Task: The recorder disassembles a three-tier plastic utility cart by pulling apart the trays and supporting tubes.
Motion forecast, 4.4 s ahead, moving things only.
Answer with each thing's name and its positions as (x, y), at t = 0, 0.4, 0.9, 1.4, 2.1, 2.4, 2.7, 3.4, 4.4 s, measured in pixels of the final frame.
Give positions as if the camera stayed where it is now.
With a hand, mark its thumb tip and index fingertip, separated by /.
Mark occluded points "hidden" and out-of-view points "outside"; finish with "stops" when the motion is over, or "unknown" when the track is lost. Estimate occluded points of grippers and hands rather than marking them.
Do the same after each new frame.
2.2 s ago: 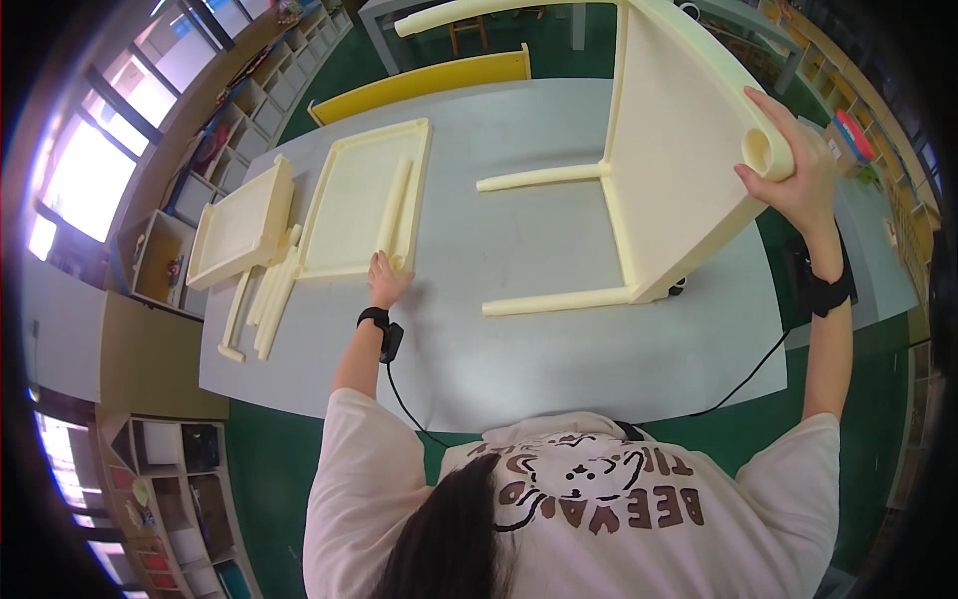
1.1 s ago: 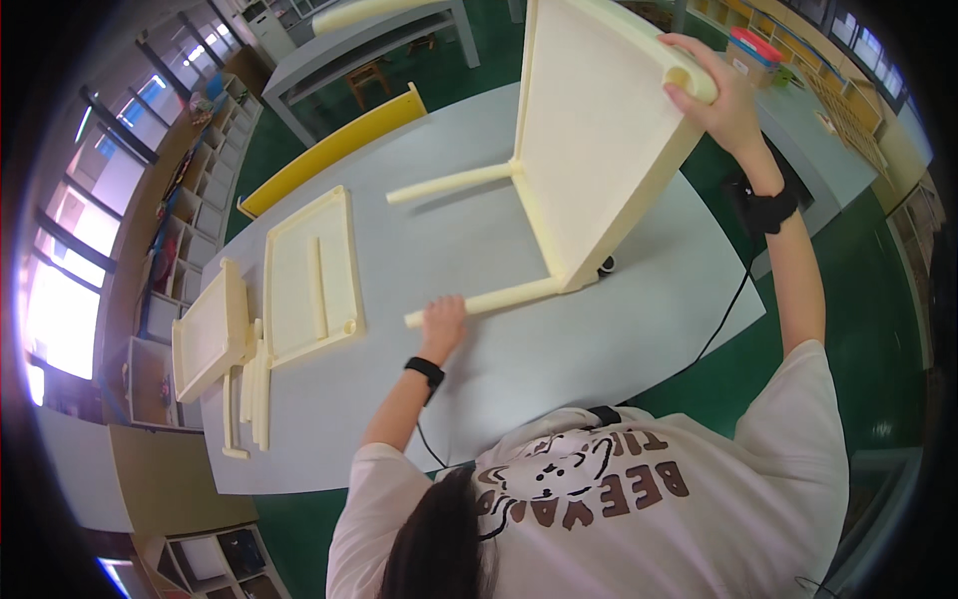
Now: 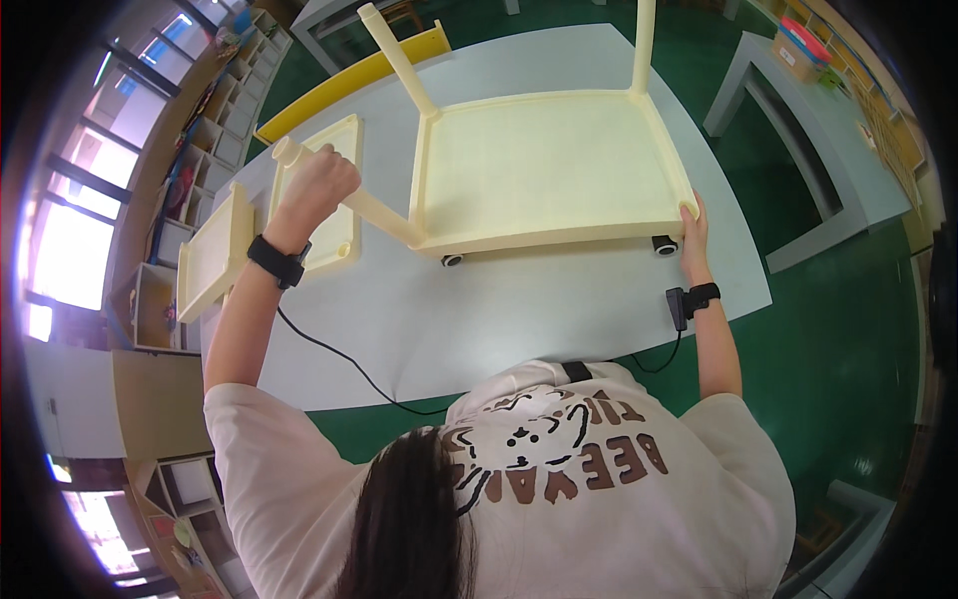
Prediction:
cream plastic tray with caster wheels: (546, 169) (541, 169) (525, 155) (541, 166) (543, 169) (543, 170) hidden hidden (551, 174)
cream plastic support tube: (356, 198) (362, 194) (363, 182) (370, 194) (362, 195) (361, 195) (361, 198) (365, 201) (291, 225)
left hand: (335, 178)/(339, 182) (361, 184)/(326, 120) (336, 154)/(336, 151) (369, 155)/(348, 167) (345, 130)/(339, 142) (330, 126)/(328, 138) (338, 157)/(338, 164) (344, 149)/(343, 159) (261, 212)/(231, 213)
right hand: (683, 201)/(688, 186) (673, 208)/(680, 193) (523, 210)/(517, 162) (465, 257)/(428, 220) unknown

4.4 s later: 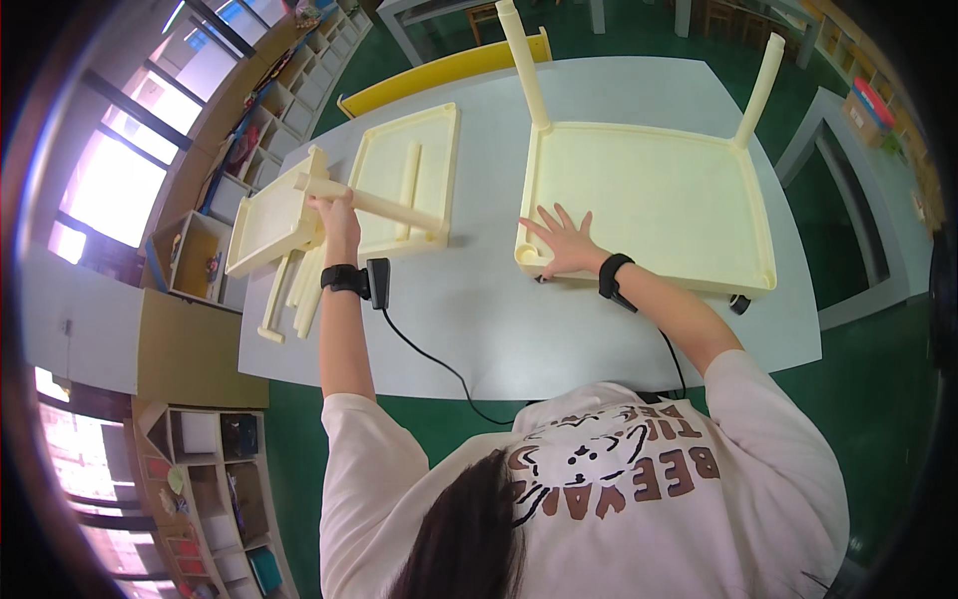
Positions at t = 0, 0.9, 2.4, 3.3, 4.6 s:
cream plastic tray with caster wheels: (647, 205) (653, 216) (631, 218) (603, 208) (578, 199)
cream plastic support tube: (374, 205) (420, 160) (415, 193) stops
cream plastic support tube: (760, 90) (760, 90) (760, 90) (775, 215) (753, 223)
cream plastic support tube: (524, 63) (524, 63) (524, 63) (641, 34) (657, 45)
left hand: (347, 186)/(313, 180) (425, 171)/(409, 159) (538, 278)/(557, 264) (619, 320)/(638, 267) (620, 306)/(651, 265)
right hand: (549, 275)/(523, 218) (564, 298)/(534, 238) (771, 107)/(796, 88) (746, 185)/(753, 194) (718, 227)/(730, 218)

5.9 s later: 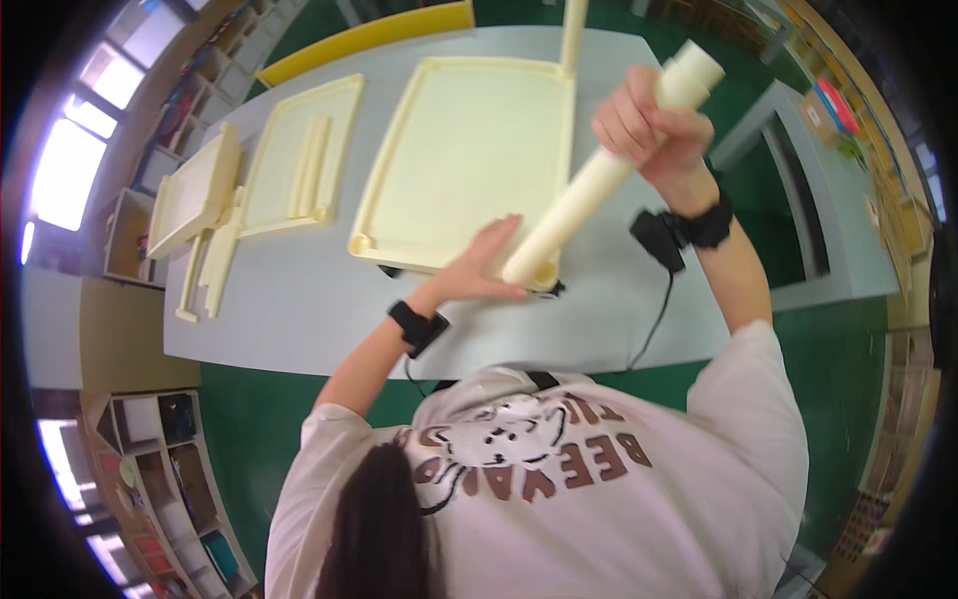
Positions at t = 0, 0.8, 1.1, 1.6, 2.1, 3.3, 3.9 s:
cream plastic tray with caster wheels: (476, 165) (480, 168) (480, 168) (480, 168) (476, 167) (461, 206) (512, 210)
cream plastic support tube: (606, 169) (261, 179) (285, 175) stops
cream plastic support tube: (573, 33) (573, 33) (573, 33) (573, 33) (573, 33) (644, 103) (727, 187)
left hand: (521, 284)/(519, 216) (281, 212)/(274, 220) (291, 208)/(279, 211) (299, 195)/(282, 180) (470, 285)/(482, 245) (369, 307)/(384, 297) (377, 224)/(384, 184)
right hand: (665, 110)/(659, 118) (680, 219)/(677, 206) (679, 232)/(676, 216) (663, 195)/(660, 177) (691, 132)/(681, 73) (635, 45)/(648, 61) (732, 149)/(744, 151)

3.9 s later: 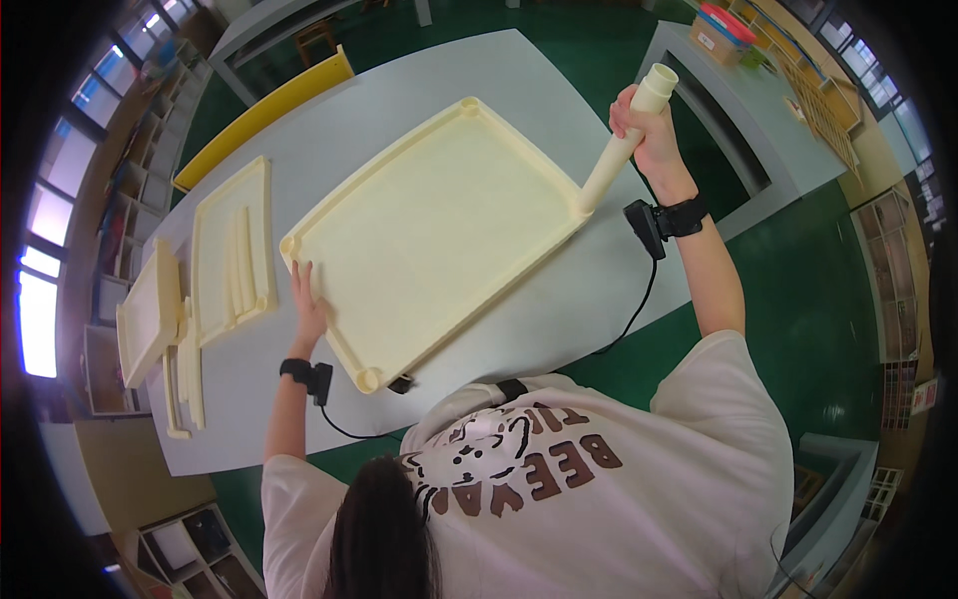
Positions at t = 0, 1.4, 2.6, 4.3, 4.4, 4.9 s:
cream plastic tray with caster wheels: (431, 243) (442, 226) (425, 238) (420, 229) stops
cream plastic support tube: (621, 144) (631, 208) (625, 234) (246, 233) (241, 239) (262, 251)
left hand: (316, 298)/(310, 259) (305, 234)/(314, 200) (527, 306)/(563, 263) (278, 289)/(269, 290) (270, 288)/(262, 292) (273, 266)/(261, 277)
right hand: (613, 104)/(626, 102) (669, 258)/(660, 223) (597, 230)/(613, 230) (558, 207)/(567, 155) (564, 206)/(573, 163) (611, 233)/(609, 214)

